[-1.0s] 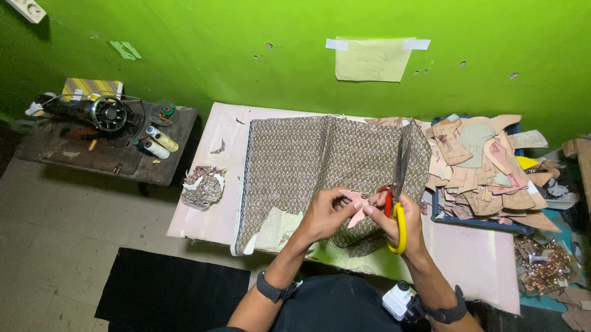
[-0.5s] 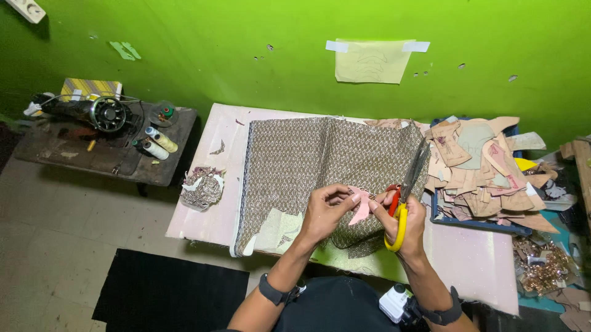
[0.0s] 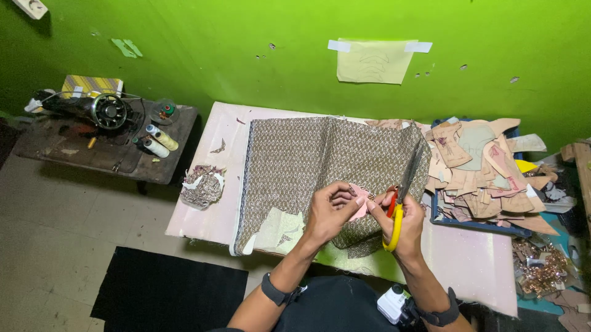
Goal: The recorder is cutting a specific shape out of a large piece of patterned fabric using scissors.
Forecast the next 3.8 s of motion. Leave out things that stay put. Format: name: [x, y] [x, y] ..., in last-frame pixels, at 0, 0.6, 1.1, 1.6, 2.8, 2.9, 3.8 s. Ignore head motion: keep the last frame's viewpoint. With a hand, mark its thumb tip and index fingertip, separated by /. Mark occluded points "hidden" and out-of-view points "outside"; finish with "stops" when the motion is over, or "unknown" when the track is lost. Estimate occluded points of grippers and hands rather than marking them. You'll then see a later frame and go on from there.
scissors with yellow and red handles: [400, 199] [372, 224] [367, 222] [366, 219] stops
small pink template with patterned fabric piece: [360, 202] [347, 187] [349, 187] [349, 183] [350, 179] stops
left hand: [361, 201]/[358, 193] [347, 186]/[346, 181] [348, 187]/[346, 180] [347, 184]/[341, 175] stops
right hand: [370, 205]/[385, 203] [365, 226]/[366, 233] [361, 225]/[361, 235] [362, 223]/[358, 233] [361, 220]/[353, 229] [361, 220]/[353, 228] [363, 221]/[362, 234]

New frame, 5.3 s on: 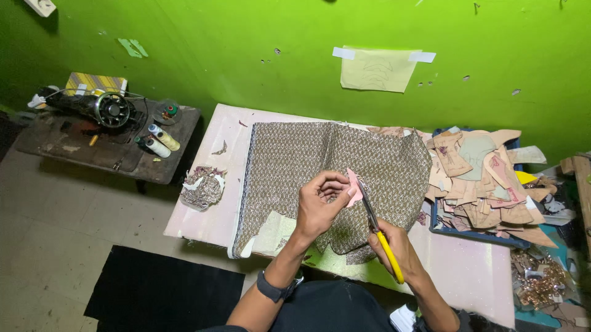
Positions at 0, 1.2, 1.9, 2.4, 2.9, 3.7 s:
right hand: [368, 234]/[372, 237] [370, 234]/[366, 232] [370, 235]/[363, 231] [369, 233]/[359, 235] [369, 233]/[362, 236] [376, 228]/[371, 234]

